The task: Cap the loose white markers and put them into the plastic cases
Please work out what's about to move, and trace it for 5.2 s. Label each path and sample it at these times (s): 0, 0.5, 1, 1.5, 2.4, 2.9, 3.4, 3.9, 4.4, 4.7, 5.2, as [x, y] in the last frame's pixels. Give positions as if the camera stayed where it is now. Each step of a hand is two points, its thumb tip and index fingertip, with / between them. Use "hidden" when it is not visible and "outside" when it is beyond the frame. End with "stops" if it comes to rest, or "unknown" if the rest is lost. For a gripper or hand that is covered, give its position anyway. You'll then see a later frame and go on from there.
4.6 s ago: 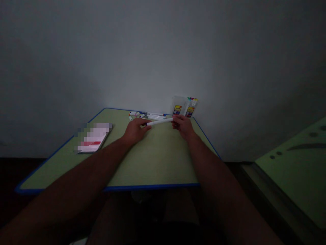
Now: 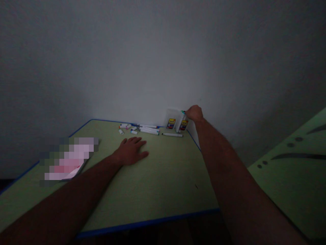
white marker with green end: [149, 133] [149, 133] [149, 133] [149, 133] [148, 132] [148, 133] [151, 138] [159, 139] stops
left hand: [148, 153]/[146, 142] [148, 153]/[146, 142] [148, 153]/[145, 142] [146, 152]/[144, 142] [138, 145]/[136, 143] [138, 146]/[135, 144] [137, 146]/[135, 144] [137, 146]/[134, 144] [136, 145]/[133, 141] [135, 145]/[132, 141] [120, 136]/[122, 128]
right hand: [184, 112]/[189, 111] [186, 112]/[188, 112] [186, 114]/[185, 116] [175, 132]/[173, 133] [156, 137]/[153, 133] [154, 136]/[151, 133] [157, 141]/[156, 140] [159, 141]/[159, 142] [158, 140]/[160, 141] [155, 140]/[160, 142] [154, 140]/[158, 142]

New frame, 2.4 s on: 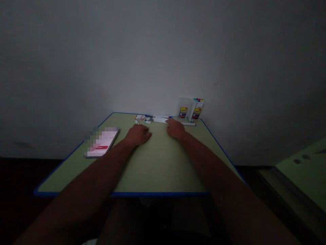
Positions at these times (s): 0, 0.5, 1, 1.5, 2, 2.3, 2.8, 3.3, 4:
white marker with green end: [160, 121] [161, 123] [164, 127] [171, 127] [172, 126] [171, 127] stops
white and green marker cap: [137, 122] [137, 122] [137, 122] [137, 122] [137, 122] [137, 122] [136, 122] [143, 128] [148, 134]
left hand: [152, 133]/[150, 132] [152, 134]/[149, 132] [151, 134]/[149, 133] [151, 134]/[148, 132] [150, 134]/[148, 130] [150, 134]/[147, 130] [136, 125]/[137, 118] [140, 130]/[143, 129] [151, 130]/[152, 130]
right hand: [169, 127]/[166, 122] [166, 125]/[163, 123] [170, 130]/[168, 129] [171, 129]/[171, 130] [170, 128]/[172, 129] [167, 128]/[172, 130] stops

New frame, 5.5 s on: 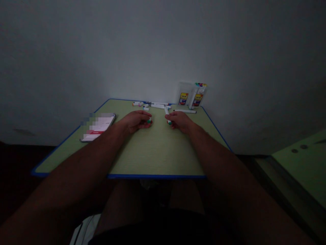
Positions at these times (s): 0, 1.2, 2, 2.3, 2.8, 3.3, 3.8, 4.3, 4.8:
white marker with green end: [168, 115] [166, 117] [163, 119] [163, 119] [163, 119] [166, 117] [165, 117] [160, 114] [160, 114]
white and green marker cap: [149, 121] [146, 117] [150, 119] [150, 119] [151, 118] [154, 116] [154, 116] [146, 115] [146, 116]
right hand: [164, 116]/[168, 118] [171, 117]/[174, 119] [169, 119]/[171, 122] [168, 119]/[171, 123] [169, 119]/[171, 121] [171, 117]/[171, 120] [170, 117]/[171, 119] [163, 117]/[169, 112] [162, 116]/[165, 112]

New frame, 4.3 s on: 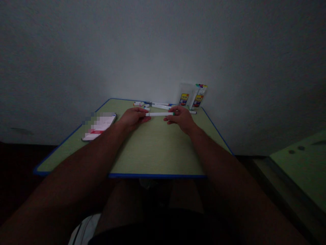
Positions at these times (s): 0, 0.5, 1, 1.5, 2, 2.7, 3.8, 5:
white marker with green end: [160, 114] [160, 114] [162, 116] [162, 116] [163, 115] [163, 114] [153, 111] [169, 114]
white and green marker cap: [147, 115] [147, 116] [151, 116] [150, 116] [152, 115] [151, 113] [157, 110] [158, 115]
left hand: [146, 115]/[147, 112] [147, 116]/[148, 113] [150, 116]/[151, 115] [151, 116]/[150, 119] [151, 116]/[151, 117] [157, 118]/[156, 111] [153, 114]/[154, 110] [158, 118]/[160, 113]
right hand: [164, 117]/[170, 112] [163, 116]/[166, 112] [171, 116]/[170, 117] [171, 116]/[171, 119] [171, 115]/[171, 117] [171, 115]/[172, 116] [168, 117]/[167, 116] [178, 114]/[175, 112]

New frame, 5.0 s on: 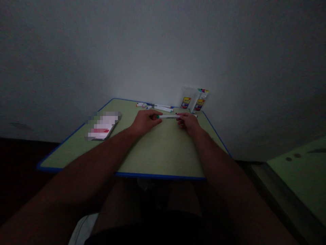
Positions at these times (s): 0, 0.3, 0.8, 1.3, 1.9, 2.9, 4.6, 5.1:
white marker with green end: [171, 116] [171, 116] [168, 114] [173, 114] [194, 102] [215, 86] [202, 97] [202, 97]
white and green marker cap: [160, 116] [160, 117] [154, 116] [162, 118] [181, 105] hidden hidden hidden
left hand: [161, 120]/[162, 115] [160, 120]/[162, 115] [154, 119]/[156, 116] [159, 125]/[158, 116] stops
right hand: [180, 117]/[177, 115] [180, 117]/[177, 115] [180, 114]/[179, 113] [184, 109]/[186, 110] [207, 98]/[208, 99] [230, 73]/[228, 71] [203, 91]/[206, 91] [204, 92]/[206, 91]

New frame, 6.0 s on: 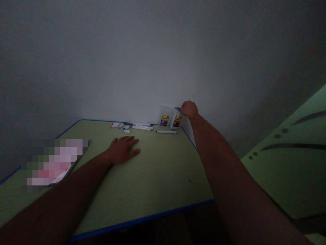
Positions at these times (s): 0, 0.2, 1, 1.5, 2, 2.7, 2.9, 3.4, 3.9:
white marker with black tip: [166, 132] [166, 132] [166, 132] [166, 132] [163, 135] [158, 137] [162, 139] stops
left hand: [139, 150]/[138, 140] [139, 150]/[138, 140] [140, 150]/[138, 140] [137, 149]/[135, 140] [137, 149]/[135, 140] [136, 148]/[134, 140] [134, 147]/[132, 138] [135, 142]/[129, 132] [135, 136]/[129, 127]

